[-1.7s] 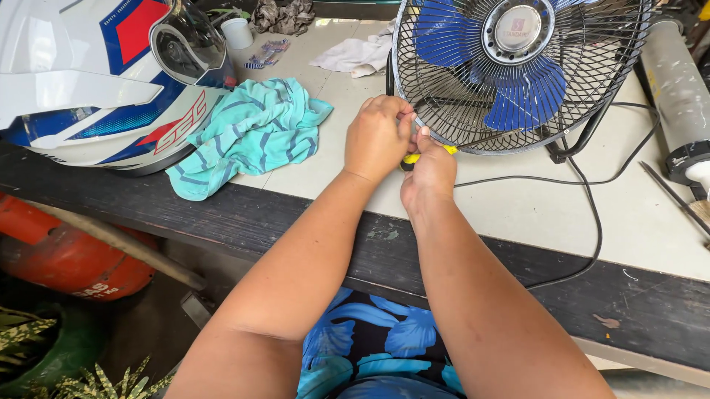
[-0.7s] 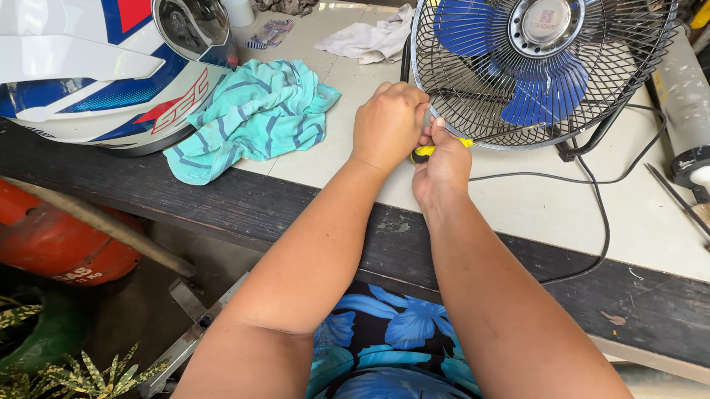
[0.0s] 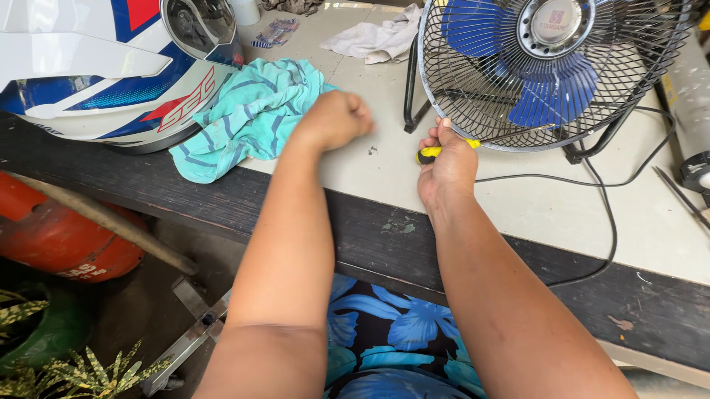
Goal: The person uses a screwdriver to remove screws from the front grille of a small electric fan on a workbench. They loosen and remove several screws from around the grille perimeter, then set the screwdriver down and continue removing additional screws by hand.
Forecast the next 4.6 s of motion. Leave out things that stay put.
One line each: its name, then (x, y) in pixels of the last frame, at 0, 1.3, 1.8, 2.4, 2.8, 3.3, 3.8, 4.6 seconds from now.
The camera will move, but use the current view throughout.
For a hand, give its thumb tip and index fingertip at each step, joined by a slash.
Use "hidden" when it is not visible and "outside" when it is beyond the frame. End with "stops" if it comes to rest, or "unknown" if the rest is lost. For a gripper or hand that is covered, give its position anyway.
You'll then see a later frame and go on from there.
small electric fan with blue blades: (551, 42) (517, 57) (520, 58) (550, 37) (542, 39) (535, 40) (541, 42) (543, 44)
yellow and black screwdriver: (466, 145) outside (672, 119) (671, 121) (671, 110) outside (669, 165) (663, 161)
left hand: (376, 129)/(369, 124) (387, 89)/(390, 99) (398, 75)/(407, 70) (430, 1)/outside (412, 24)/(411, 15) (411, 23)/(413, 45) (417, 27)/(421, 48) (418, 25)/(423, 39)
right hand: (446, 121)/(436, 121) outside/(709, 86) (640, 110)/(632, 116) (637, 107)/(628, 112) (655, 88)/(646, 107) (704, 177)/outside (676, 179)/(697, 163) (681, 166)/(682, 178)

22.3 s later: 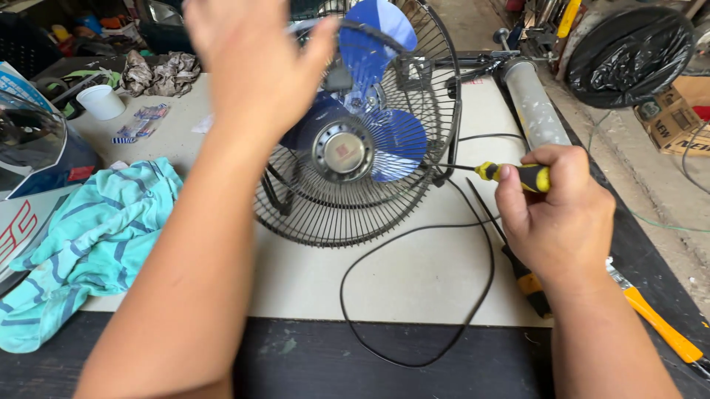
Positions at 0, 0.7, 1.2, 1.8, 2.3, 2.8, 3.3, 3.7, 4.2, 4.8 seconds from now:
small electric fan with blue blades: (372, 116) (355, 114) (361, 98) (360, 99) (363, 100) (366, 101) (364, 100) (363, 100) (362, 100) (357, 101)
yellow and black screwdriver: (494, 172) (491, 178) (493, 180) (483, 172) (472, 170) (464, 171) (453, 172) (473, 163) (469, 166) (476, 224)
left hand: (328, 32)/outside (283, 200)/(239, 183) (281, 115)/(241, 89) (308, 134)/(231, 107) (309, 137)/(252, 104) (311, 139)/(256, 107) (308, 138)/(261, 109) (306, 134)/(265, 110) (306, 134)/(264, 111) (293, 134)/(228, 115)
right hand: (505, 166)/(534, 166) (501, 171)/(530, 166) (501, 170)/(531, 170) (496, 168)/(527, 167) (478, 172)/(514, 156) (467, 174)/(513, 159) (467, 179)/(474, 161) (511, 165)/(521, 145) (505, 162)/(515, 150) (462, 155)/(454, 163)

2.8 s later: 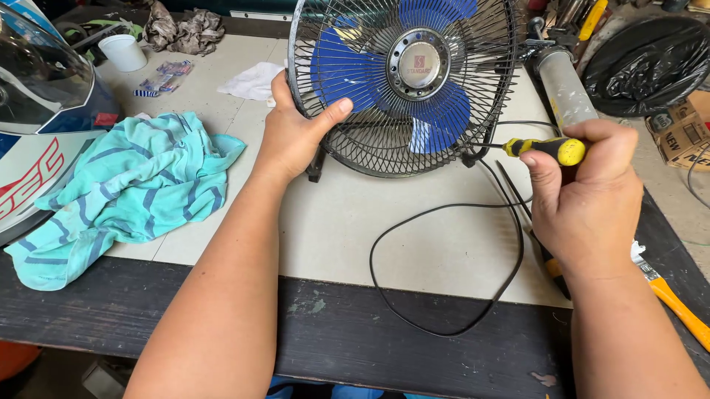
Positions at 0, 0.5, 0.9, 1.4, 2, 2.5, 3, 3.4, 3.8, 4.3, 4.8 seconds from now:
small electric fan with blue blades: (410, 72) (409, 71) (407, 71) (406, 71) (401, 72) (398, 80) (398, 79) (396, 73) (392, 85) (384, 87) (395, 85)
yellow and black screwdriver: (519, 147) (511, 146) (528, 140) (526, 142) (506, 210) (495, 226) (490, 243) (496, 234) (486, 242) (493, 238) (579, 142)
left hand: (352, 107)/(291, 71) (350, 106)/(295, 74) (348, 101)/(299, 75) (347, 102)/(298, 76) (333, 101)/(262, 75) (350, 151)/(321, 180) (337, 134)/(362, 151) (363, 133)/(382, 155) (384, 146)/(404, 167) (408, 157)/(422, 167) (426, 157)/(421, 155)
right hand: (523, 150)/(575, 136) (525, 154)/(537, 135) (571, 143)/(586, 121) (567, 138)/(581, 125) (500, 138)/(488, 146) (482, 152)/(474, 176) (463, 159)/(468, 194) (474, 149)/(470, 182) (474, 155)/(469, 188) (487, 150)/(489, 170) (691, 76)/outside

